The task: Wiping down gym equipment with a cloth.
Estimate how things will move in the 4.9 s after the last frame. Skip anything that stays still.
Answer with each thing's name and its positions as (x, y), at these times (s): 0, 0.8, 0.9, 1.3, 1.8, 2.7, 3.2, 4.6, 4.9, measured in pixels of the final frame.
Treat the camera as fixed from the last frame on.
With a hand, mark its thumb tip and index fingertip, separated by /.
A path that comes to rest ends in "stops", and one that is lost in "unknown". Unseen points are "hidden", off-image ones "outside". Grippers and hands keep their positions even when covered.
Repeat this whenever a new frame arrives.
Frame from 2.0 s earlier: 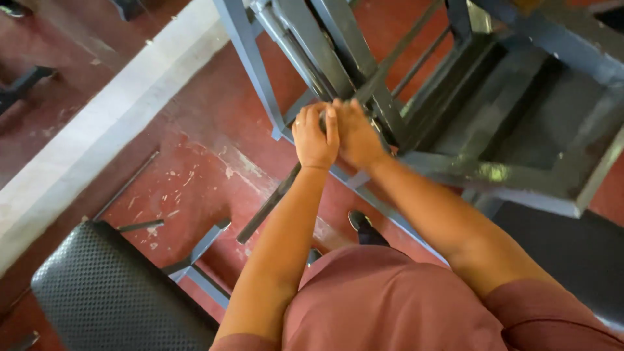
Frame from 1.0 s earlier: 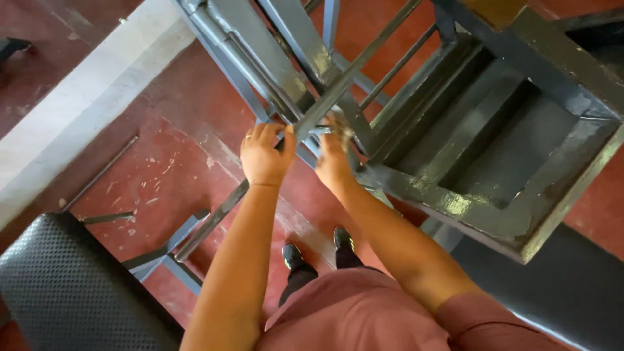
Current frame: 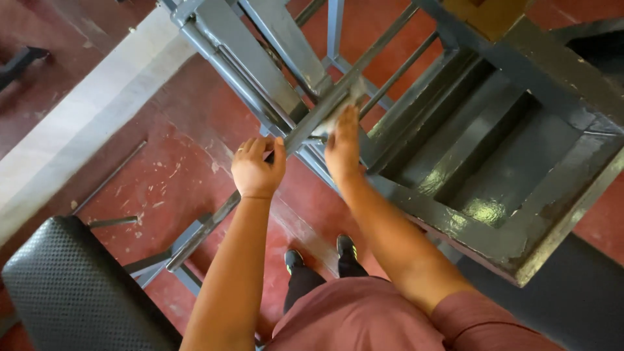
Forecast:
dirty beige cleaning cloth: (348, 99) (334, 109) (342, 110) (344, 104) (346, 108) (344, 175) (315, 206) (326, 61) (272, 24)
left hand: (279, 140)/(273, 149) (283, 143)/(275, 150) (283, 141)/(275, 149) (283, 141)/(276, 149) (285, 140)/(277, 147) (273, 157)/(269, 156) (286, 203)/(297, 193) (335, 130)/(333, 97) (281, 63)/(270, 33)
right hand: (333, 132)/(340, 108) (320, 141)/(339, 113) (324, 143)/(338, 124) (306, 140)/(333, 111) (318, 144)/(342, 118) (374, 160)/(353, 161) (346, 206)/(339, 169) (334, 43)/(331, 19) (271, 54)/(281, 5)

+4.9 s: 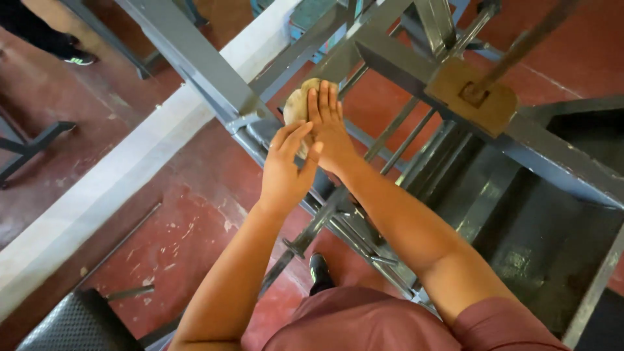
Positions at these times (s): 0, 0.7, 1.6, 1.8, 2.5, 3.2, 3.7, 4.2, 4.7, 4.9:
dirty beige cleaning cloth: (302, 103) (341, 50) (356, 140) (317, 175) (312, 206) (312, 190) (316, 98) (220, 66) (192, 61) (223, 72)
left hand: (321, 147)/(311, 124) (329, 126)/(315, 101) (299, 273)/(275, 253) (298, 274)/(270, 249) (304, 288)/(281, 247) (278, 285)/(285, 247) (263, 160)/(242, 140) (288, 132)/(234, 107) (295, 135)/(236, 109) (294, 135)/(235, 110)
right hand: (300, 126)/(311, 89) (339, 61)/(349, 35) (338, 159)/(321, 146) (322, 190)/(315, 160) (294, 219)/(298, 212) (312, 185)/(315, 179) (330, 91)/(329, 76) (236, 99)/(218, 67) (202, 58)/(199, 46) (242, 101)/(218, 68)

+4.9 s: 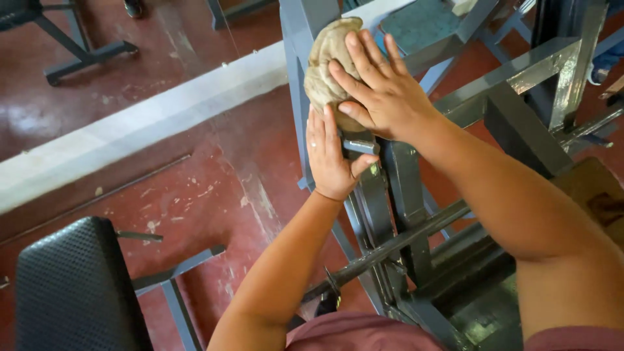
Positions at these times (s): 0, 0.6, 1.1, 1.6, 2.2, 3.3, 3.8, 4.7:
dirty beige cleaning cloth: (331, 66) (324, 48) (312, 21) (334, 41) (369, 122) (352, 228) (313, 185) (319, 133)
left hand: (380, 158)/(328, 111) (387, 164)/(324, 114) (383, 157)/(324, 112) (381, 147)/(327, 103) (360, 135)/(329, 98) (326, 183)/(319, 166) (317, 176)/(310, 164) (332, 157)/(325, 134)
right hand: (336, 103)/(329, 61) (321, 99)/(303, 69) (313, 77)/(290, 44) (339, 58)/(351, 26) (359, 167)/(363, 135) (353, 225)/(353, 205) (377, 167)/(388, 141) (363, 176)/(373, 146)

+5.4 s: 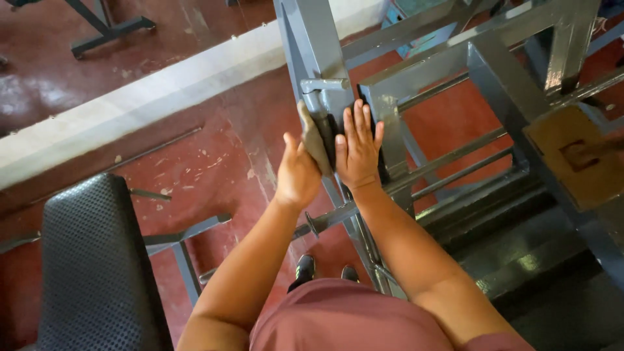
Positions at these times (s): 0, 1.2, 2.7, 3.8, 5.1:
dirty beige cleaning cloth: (314, 138) (319, 146) (376, 188) (459, 123) (413, 54)
left hand: (286, 130)/(315, 115) (324, 157)/(320, 143) (367, 191)/(364, 186) (385, 182)/(391, 166) (389, 184)/(394, 167)
right hand: (339, 137)/(347, 109) (340, 138)/(347, 112) (367, 205)/(368, 185) (435, 124)/(451, 115) (381, 71)/(404, 41)

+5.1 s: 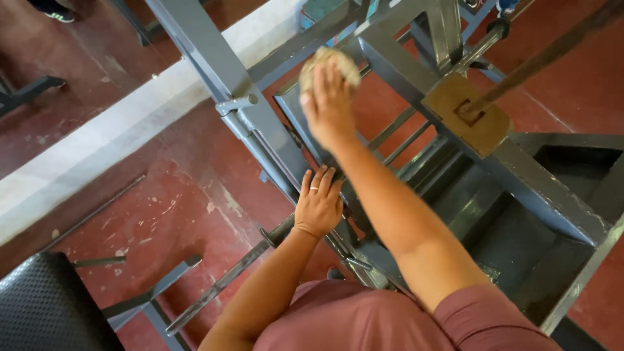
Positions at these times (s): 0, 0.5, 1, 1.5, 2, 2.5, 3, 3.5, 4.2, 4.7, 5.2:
dirty beige cleaning cloth: (330, 71) (333, 75) (319, 105) (347, 154) (345, 177) (344, 177) (344, 175) (343, 172) (356, 193) (345, 221) (361, 186)
left hand: (340, 195)/(340, 178) (339, 193)/(339, 170) (341, 192)/(338, 167) (340, 195)/(335, 172) (323, 189)/(325, 171) (323, 189)/(327, 176) (324, 186)/(329, 179) (327, 184)/(331, 181) (323, 181)/(325, 179) (325, 181)/(325, 179) (330, 179)/(329, 178)
right hand: (305, 92)/(318, 61) (309, 105)/(317, 71) (316, 128)/(306, 110) (353, 143)/(346, 134) (334, 196)/(325, 179) (331, 196)/(324, 181) (331, 195)/(326, 176) (332, 192)/(327, 175) (349, 201)/(350, 201) (352, 214)/(356, 209) (338, 195)/(358, 184)

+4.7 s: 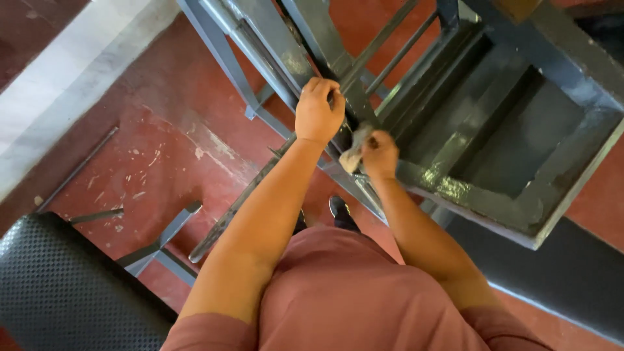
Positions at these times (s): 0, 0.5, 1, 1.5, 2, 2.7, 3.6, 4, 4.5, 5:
dirty beige cleaning cloth: (356, 149) (371, 108) (373, 118) (372, 127) (387, 137) (374, 126) (380, 136) (386, 136) (370, 135) (407, 92)
left hand: (337, 92)/(337, 90) (342, 88)/(341, 88) (349, 91)/(346, 93) (344, 95)/(342, 98) (367, 115)/(360, 111) (384, 114)/(372, 127) (392, 140)/(382, 122) (398, 142)/(387, 134) (375, 137)/(366, 140) (405, 101)/(411, 89)
right hand: (363, 140)/(366, 135) (347, 121)/(367, 106) (358, 135)/(372, 114) (384, 129)/(386, 121) (435, 111)/(402, 108) (388, 161)/(394, 130) (453, 140)/(440, 132) (460, 138)/(442, 129) (443, 167)/(434, 158) (446, 142)/(439, 147)

